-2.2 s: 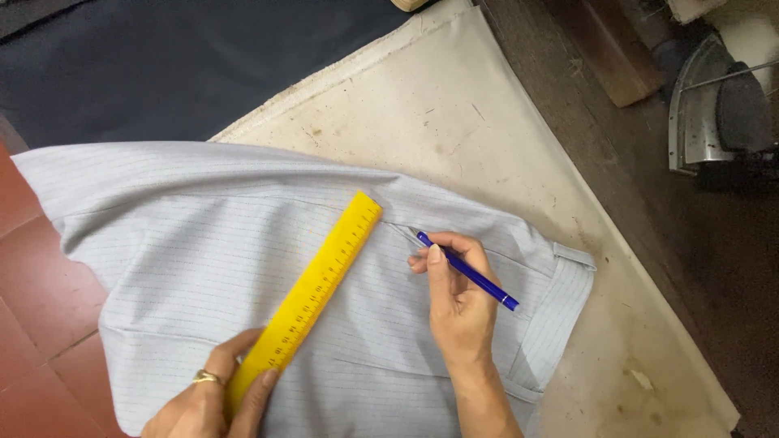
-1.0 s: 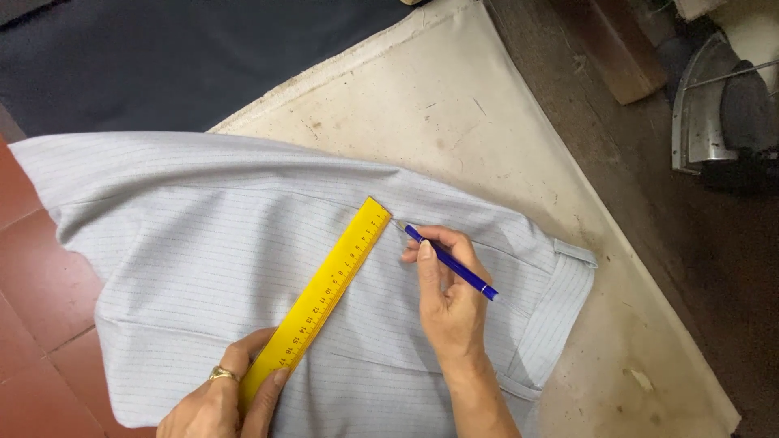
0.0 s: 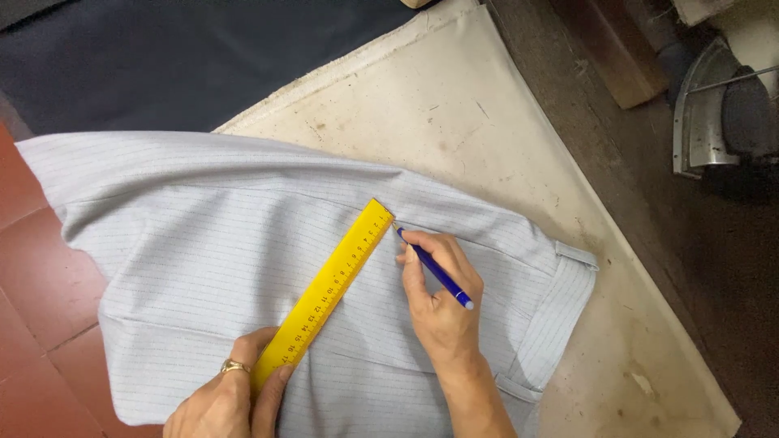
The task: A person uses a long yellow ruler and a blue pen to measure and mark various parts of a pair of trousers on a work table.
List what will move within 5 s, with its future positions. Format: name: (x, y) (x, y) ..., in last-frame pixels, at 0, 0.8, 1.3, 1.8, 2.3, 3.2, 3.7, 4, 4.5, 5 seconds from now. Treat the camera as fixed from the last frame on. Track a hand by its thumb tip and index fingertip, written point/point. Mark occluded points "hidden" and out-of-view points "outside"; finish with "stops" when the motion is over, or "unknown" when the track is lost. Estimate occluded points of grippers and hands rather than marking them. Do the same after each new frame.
long yellow ruler: (315, 311) (316, 311) (290, 302) (232, 142) (285, 134) (300, 145) (294, 145) (300, 148) (295, 145) (295, 141)
blue pen: (435, 266) (437, 266) (471, 308) outside (587, 407) (581, 387) (565, 377) (561, 378) (557, 380) (555, 376)
left hand: (287, 367)/(271, 331) (288, 368)/(272, 332) (246, 355)/(236, 318) (260, 153)/(290, 139) (362, 189)/(365, 185) (377, 196)/(375, 196) (373, 198)/(379, 191) (370, 201)/(371, 191) (370, 193)/(375, 189) (373, 194)/(378, 188)
right hand: (410, 251)/(401, 240) (413, 250)/(401, 241) (448, 287)/(436, 286) outside (570, 372)/(554, 355) (568, 358)/(556, 347) (549, 346)/(551, 339) (539, 347)/(535, 344) stops

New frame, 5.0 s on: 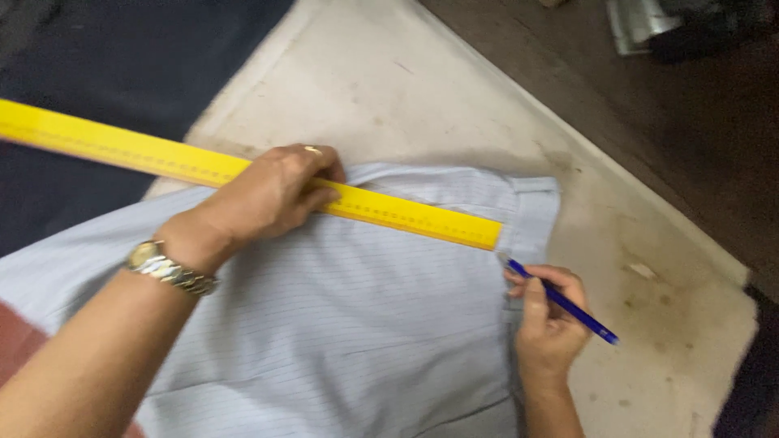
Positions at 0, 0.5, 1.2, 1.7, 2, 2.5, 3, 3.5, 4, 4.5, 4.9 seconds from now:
long yellow ruler: (237, 174) (259, 180) (287, 211) (297, 299) (304, 363) (398, 378) (462, 343) (463, 340) (461, 331) stops
blue pen: (557, 297) (550, 295) (560, 294) (588, 303) (561, 296) (568, 319) (580, 315) (612, 307) (566, 301) (557, 310) (554, 308)
left hand: (333, 193)/(336, 186) (325, 191)/(327, 188) (267, 213)/(273, 197) unknown
right hand: (535, 279)/(532, 275) (526, 277)/(520, 271) (537, 278)/(528, 271) (573, 283)/(552, 263) (542, 294)/(524, 273) (548, 310)/(540, 292) (565, 308)/(548, 288) (596, 301)/(573, 281) (548, 297)/(534, 281) (537, 306)/(524, 291) (537, 302)/(525, 286)

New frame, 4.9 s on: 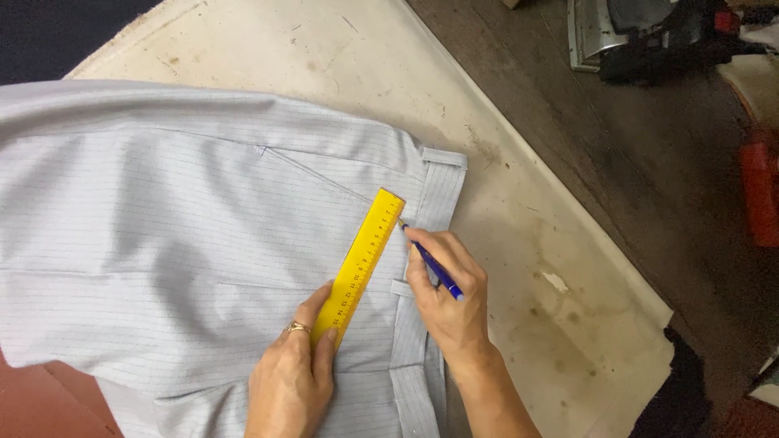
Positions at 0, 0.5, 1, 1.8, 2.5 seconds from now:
long yellow ruler: (353, 279) (355, 278) (337, 281) outside outside
blue pen: (431, 259) (436, 255) (473, 299) (322, 428) hidden
left hand: (329, 333)/(326, 284) (331, 332)/(327, 284) (315, 333)/(308, 286) outside outside
right hand: (415, 249)/(408, 232) (417, 247)/(411, 228) (448, 284)/(434, 276) outside unknown

